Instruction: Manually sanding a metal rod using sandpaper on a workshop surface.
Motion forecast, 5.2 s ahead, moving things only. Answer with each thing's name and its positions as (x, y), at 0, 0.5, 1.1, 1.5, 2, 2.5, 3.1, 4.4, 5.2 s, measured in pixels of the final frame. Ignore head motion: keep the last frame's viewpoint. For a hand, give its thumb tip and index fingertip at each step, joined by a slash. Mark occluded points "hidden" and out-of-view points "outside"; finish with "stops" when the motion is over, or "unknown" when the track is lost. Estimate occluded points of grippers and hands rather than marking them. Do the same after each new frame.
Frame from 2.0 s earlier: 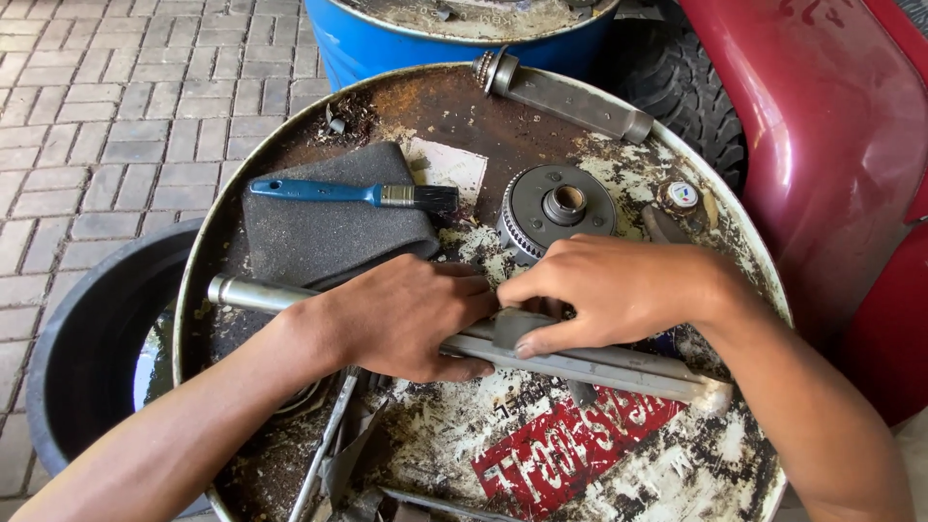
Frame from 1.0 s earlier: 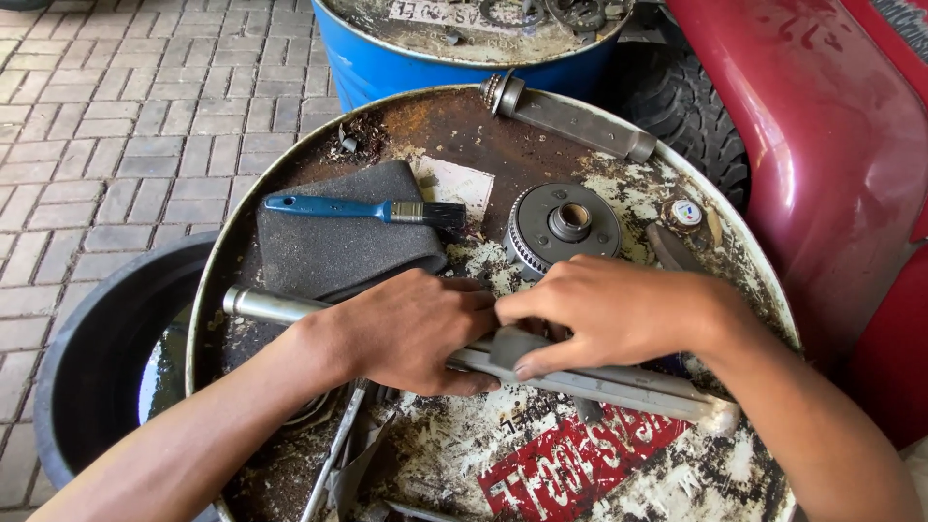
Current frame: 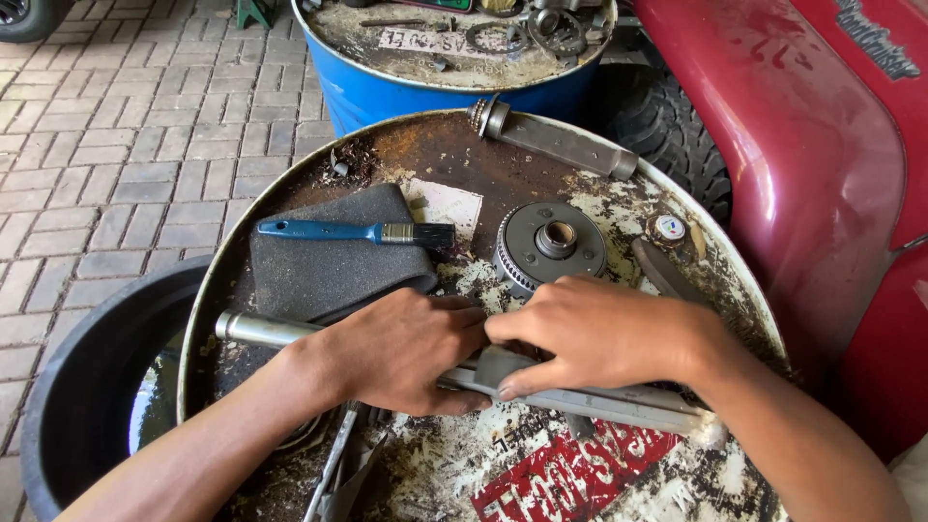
folded gray sandpaper piece: (502, 368) (498, 367) (511, 361) (518, 358) (501, 364) (501, 364) (515, 364) stops
right hand: (505, 400)/(527, 363) (502, 395)/(534, 357) (515, 388)/(524, 361) (521, 382)/(530, 355) (506, 396)/(532, 364) (508, 393)/(528, 354) (521, 390)/(527, 354) (509, 394)/(534, 358) (505, 380)/(523, 356)

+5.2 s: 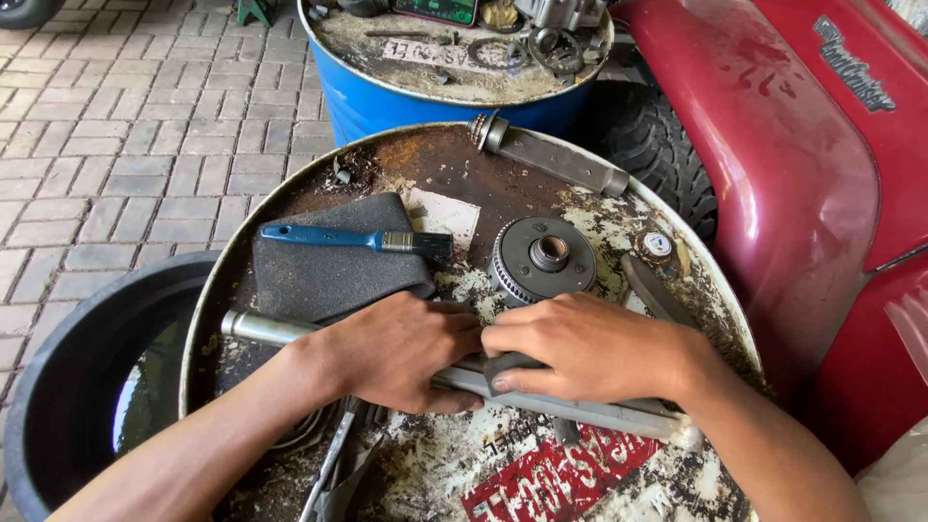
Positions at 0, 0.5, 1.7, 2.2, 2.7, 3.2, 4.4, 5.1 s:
folded gray sandpaper piece: (509, 368) (508, 371) (491, 378) (516, 374) (521, 378) (492, 380) (507, 370) (519, 364)
right hand: (497, 389)/(515, 367) (496, 382)/(476, 368) (480, 397)/(512, 375) (507, 384)/(551, 368) (503, 396)/(526, 379) (486, 408)/(508, 377) (503, 393)/(525, 371) (513, 389)/(514, 374)

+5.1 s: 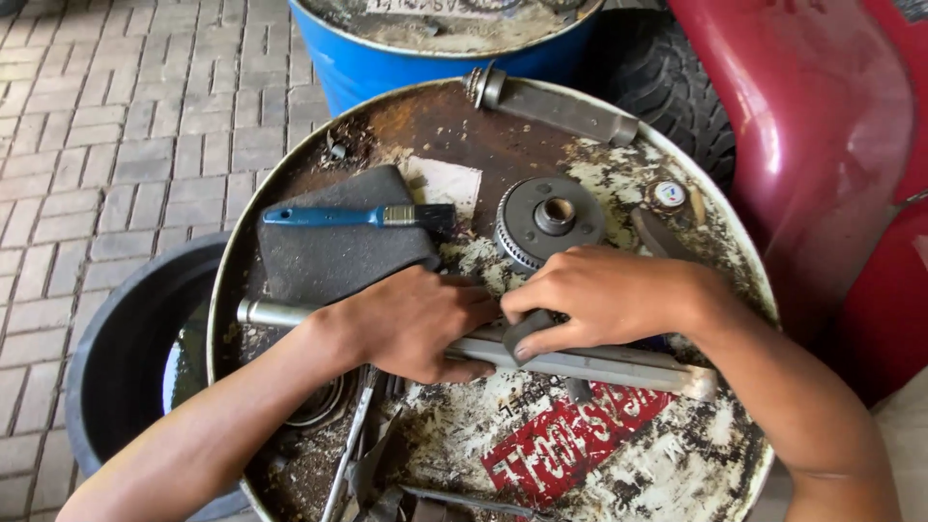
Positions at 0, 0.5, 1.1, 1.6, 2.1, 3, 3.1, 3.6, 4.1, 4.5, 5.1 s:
folded gray sandpaper piece: (526, 332) (522, 353) (511, 346) (508, 337) (510, 335) (525, 346) (528, 346) (522, 338) (521, 347) (523, 340) (502, 345)
left hand: (496, 375)/(476, 334) (487, 382)/(470, 345) (498, 395)/(455, 349) (496, 386)/(472, 353) (498, 379)/(473, 348) (500, 382)/(483, 342) (499, 385)/(482, 344) (494, 390)/(474, 346) (497, 393)/(478, 353) stops
right hand: (521, 357)/(522, 340) (518, 369)/(505, 350) (507, 366)/(515, 355) (503, 355)/(508, 348) (505, 356)/(512, 345) (518, 364)/(537, 357) (519, 371)/(536, 352) (510, 361)/(519, 344) (507, 363)/(535, 354) (510, 365)/(526, 358) (498, 359)/(499, 345)

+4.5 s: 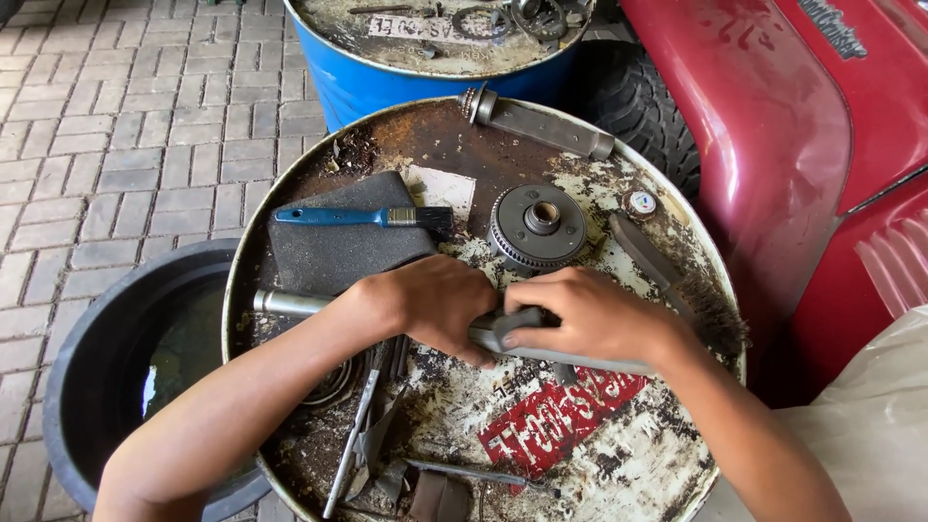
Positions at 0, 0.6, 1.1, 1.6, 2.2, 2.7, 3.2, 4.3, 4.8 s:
folded gray sandpaper piece: (518, 322) (498, 328) (524, 331) (522, 326) (507, 337) (530, 331) (527, 314) (522, 330) (512, 330)
right hand: (507, 343)/(520, 339) (495, 340)/(496, 329) (512, 345)/(501, 330) (512, 343)/(502, 329) (501, 348)/(494, 329) (521, 347)/(508, 334) (514, 319)/(506, 302) (516, 341)/(495, 332) (507, 343)/(485, 312)

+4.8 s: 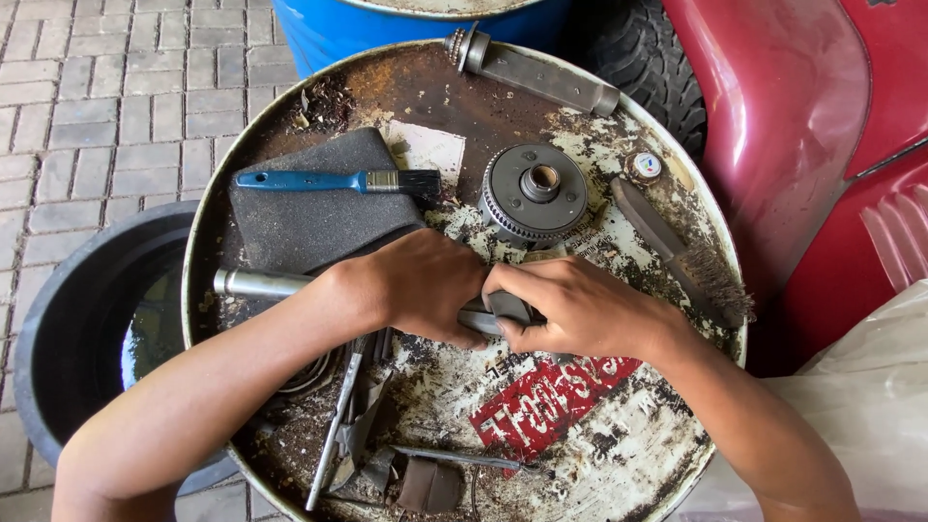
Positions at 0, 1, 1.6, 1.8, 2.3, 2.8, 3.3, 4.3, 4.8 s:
left hand: (488, 346)/(461, 310) (488, 346)/(467, 307) (485, 345)/(462, 307) (484, 345)/(464, 307) (486, 346)/(458, 310) (482, 346)/(460, 309) (469, 516)/(458, 405) unknown
right hand: (502, 320)/(477, 287) (508, 320)/(477, 280) (508, 319)/(484, 284) (513, 322)/(495, 297) (499, 326)/(498, 302) (508, 327)/(488, 296) (508, 321)/(511, 300) (512, 323)/(497, 296) (515, 321)/(500, 298)

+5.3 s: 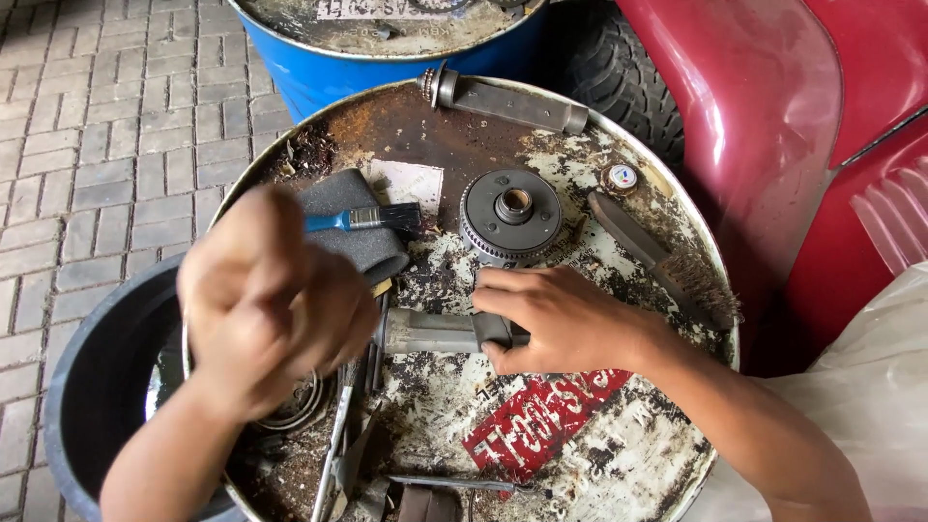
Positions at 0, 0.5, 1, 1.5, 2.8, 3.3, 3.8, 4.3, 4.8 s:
folded gray sandpaper piece: (493, 329) (496, 318) (494, 319) (502, 321) (492, 317) (497, 327) (488, 325) (499, 318) (464, 322)
left hand: (295, 301)/(282, 315) (459, 286)/(443, 285) (467, 357)/(453, 316) (465, 347)/(458, 311) (468, 329)/(434, 312) (474, 348)/(452, 322) (475, 356)/(458, 326) (473, 352)/(451, 323) (464, 364)/(444, 325)
right hand: (487, 351)/(494, 328) (495, 343)/(483, 319) (497, 344)/(479, 317) (501, 340)/(486, 322) (488, 339)/(468, 311) (491, 349)/(476, 321) (487, 343)/(475, 321) (491, 316)/(473, 314) (466, 331)/(438, 327)

